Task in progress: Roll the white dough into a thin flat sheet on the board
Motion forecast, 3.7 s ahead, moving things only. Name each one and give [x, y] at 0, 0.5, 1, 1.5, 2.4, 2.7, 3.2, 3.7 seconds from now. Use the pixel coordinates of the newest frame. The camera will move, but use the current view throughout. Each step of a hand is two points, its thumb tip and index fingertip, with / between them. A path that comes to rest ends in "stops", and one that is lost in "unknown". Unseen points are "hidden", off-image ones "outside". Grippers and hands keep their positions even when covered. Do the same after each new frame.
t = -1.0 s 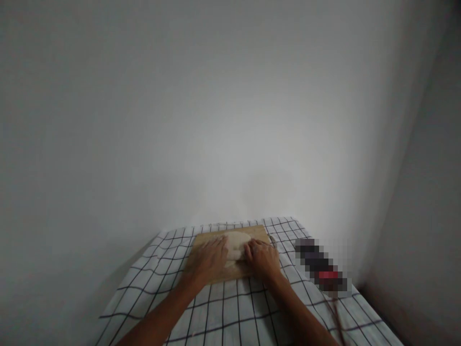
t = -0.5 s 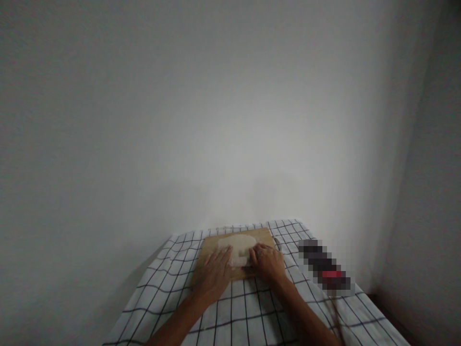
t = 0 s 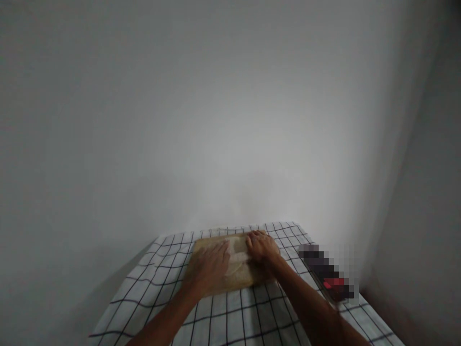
wooden rolling pin: [236, 258] [232, 250] [239, 256] [239, 270] [232, 249] [232, 247] [231, 249] [238, 249]
left hand: [225, 256]/[230, 246] [224, 240]/[226, 233] [226, 255]/[231, 246] [231, 275]/[233, 258] [221, 252]/[224, 246] [218, 246]/[222, 240] [219, 258]/[226, 249] [224, 259]/[227, 248]
right hand: [247, 237]/[248, 239] [240, 228]/[242, 231] [250, 241]/[250, 238] [250, 270]/[251, 258] [243, 236]/[241, 235] [243, 235]/[239, 230] [269, 245]/[267, 234] [277, 290]/[279, 258]

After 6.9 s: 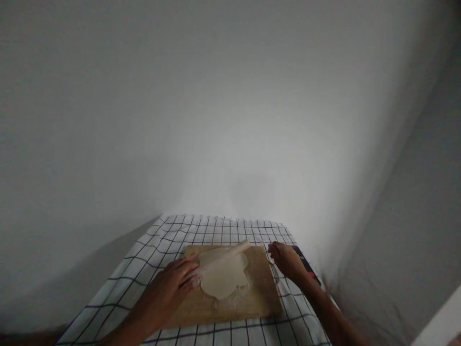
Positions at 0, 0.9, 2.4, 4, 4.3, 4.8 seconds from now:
wooden rolling pin: [216, 262] [227, 258] [228, 256] [228, 257] [228, 251] [225, 247]
left hand: [198, 275]/[199, 269] [214, 245]/[217, 238] [217, 247]/[219, 245] [214, 250]/[221, 248] [213, 244]/[217, 243] [214, 241]/[217, 243]
right hand: [271, 246]/[269, 255] [242, 233]/[241, 237] [235, 231]/[240, 237] [236, 238]/[235, 236] [233, 228]/[234, 224] [231, 223]/[233, 223]

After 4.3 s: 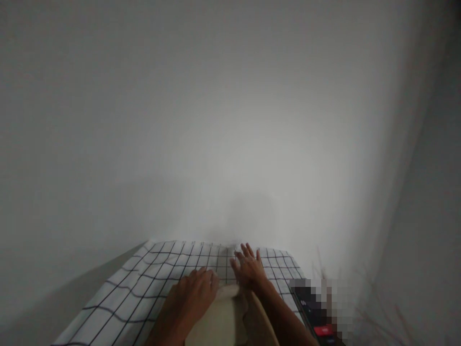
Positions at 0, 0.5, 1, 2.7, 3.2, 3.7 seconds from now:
right hand: [232, 260]/[234, 254] [229, 252]/[232, 252] [231, 251]/[232, 250] [238, 271]/[240, 274] [238, 259]/[242, 265] [240, 270]/[241, 272]

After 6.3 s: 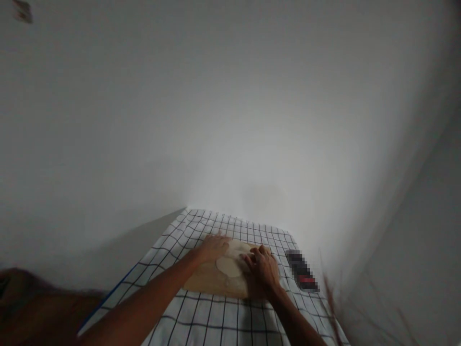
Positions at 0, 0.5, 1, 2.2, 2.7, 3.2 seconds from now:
left hand: [225, 243]/[230, 240] [225, 234]/[225, 236] [225, 237]/[222, 240] [225, 244]/[228, 240] [226, 242]/[227, 238] [228, 240]/[227, 238]
right hand: [244, 255]/[249, 253] [244, 250]/[242, 247] [243, 252]/[243, 253] [247, 251]/[247, 248] [248, 247]/[247, 246] [249, 244]/[247, 245]

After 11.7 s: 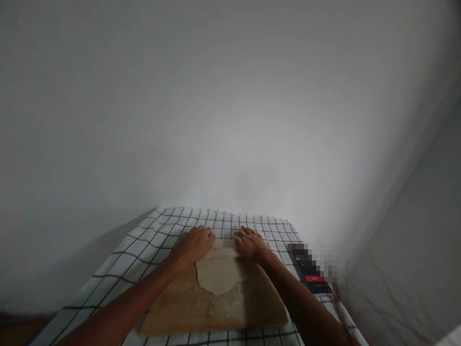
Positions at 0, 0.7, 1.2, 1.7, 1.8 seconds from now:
left hand: [212, 235]/[210, 239] [209, 249]/[213, 249] [220, 222]/[213, 235] [217, 228]/[213, 236] [217, 229]/[213, 237]
right hand: [237, 239]/[235, 234] [237, 250]/[237, 247] [236, 224]/[241, 232] [237, 228]/[237, 230] [238, 230]/[237, 231]

